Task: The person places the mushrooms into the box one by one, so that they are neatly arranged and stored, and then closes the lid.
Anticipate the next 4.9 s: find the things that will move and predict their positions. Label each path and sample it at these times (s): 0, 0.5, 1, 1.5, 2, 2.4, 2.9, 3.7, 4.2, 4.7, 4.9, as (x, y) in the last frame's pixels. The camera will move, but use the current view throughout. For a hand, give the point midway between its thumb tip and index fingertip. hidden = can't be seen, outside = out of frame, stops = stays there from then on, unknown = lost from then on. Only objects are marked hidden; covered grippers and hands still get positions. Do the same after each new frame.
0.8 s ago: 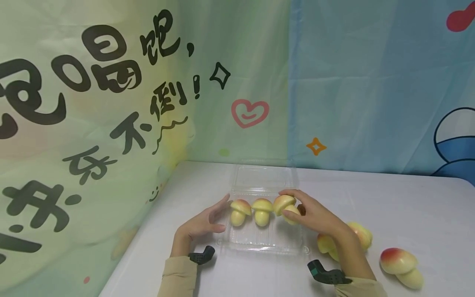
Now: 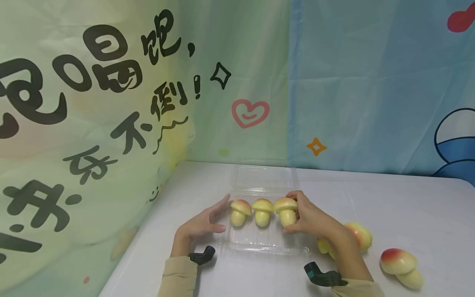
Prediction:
right hand: (289, 210) (288, 207) (290, 208) (289, 207) (289, 210) (289, 211) (288, 211) (287, 212) (285, 208) (311, 185) (336, 181)

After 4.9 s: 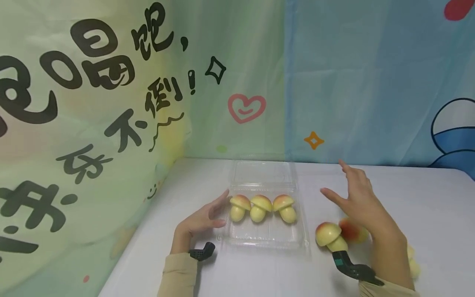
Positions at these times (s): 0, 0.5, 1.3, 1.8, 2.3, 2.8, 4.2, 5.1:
yellow toy mushroom with red-tipped cap: (353, 229) (353, 229) (353, 228) (343, 211) (340, 206) (337, 204) (313, 194) (297, 197)
right hand: (333, 174) (367, 202) (357, 215) (349, 205) (343, 202) (341, 200) (320, 190) (306, 193)

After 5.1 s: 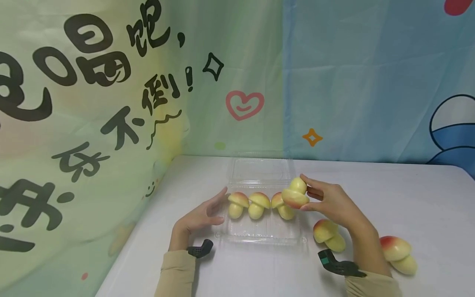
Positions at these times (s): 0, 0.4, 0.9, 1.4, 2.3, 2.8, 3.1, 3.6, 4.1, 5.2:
yellow toy mushroom with red-tipped cap: (295, 194) (286, 198) (273, 203) (254, 212) (241, 220) stops
right hand: (304, 191) (296, 194) (281, 200) (264, 208) (251, 216) stops

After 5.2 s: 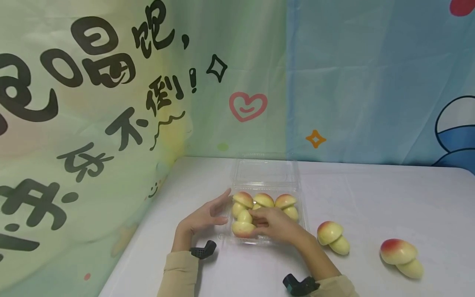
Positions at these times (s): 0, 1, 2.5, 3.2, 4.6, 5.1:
right hand: (255, 219) (253, 221) (258, 227) (262, 208) (345, 230) (345, 233)

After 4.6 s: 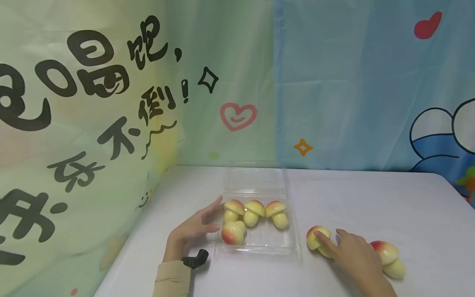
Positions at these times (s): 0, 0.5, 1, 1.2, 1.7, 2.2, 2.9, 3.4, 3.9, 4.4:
yellow toy mushroom with red-tipped cap: (320, 240) (320, 239) (319, 239) (318, 237) (320, 228) (318, 222) (315, 218) (316, 219) (317, 219) (316, 215)
right hand: (332, 231) (332, 234) (329, 229) (327, 228) (325, 225) (321, 218) (319, 207) (322, 211) stops

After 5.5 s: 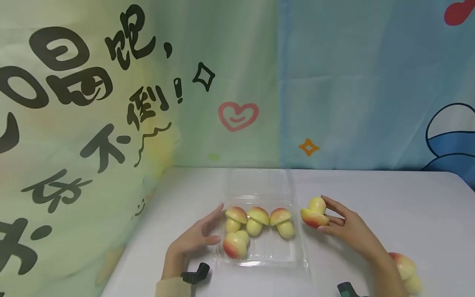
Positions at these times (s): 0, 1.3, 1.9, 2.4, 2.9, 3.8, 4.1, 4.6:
yellow toy mushroom with red-tipped cap: (315, 213) (293, 215) (283, 221) (274, 228) (267, 234) (259, 241) stops
right hand: (323, 208) (300, 210) (290, 217) (282, 223) (276, 229) (267, 236) (266, 238) (266, 241)

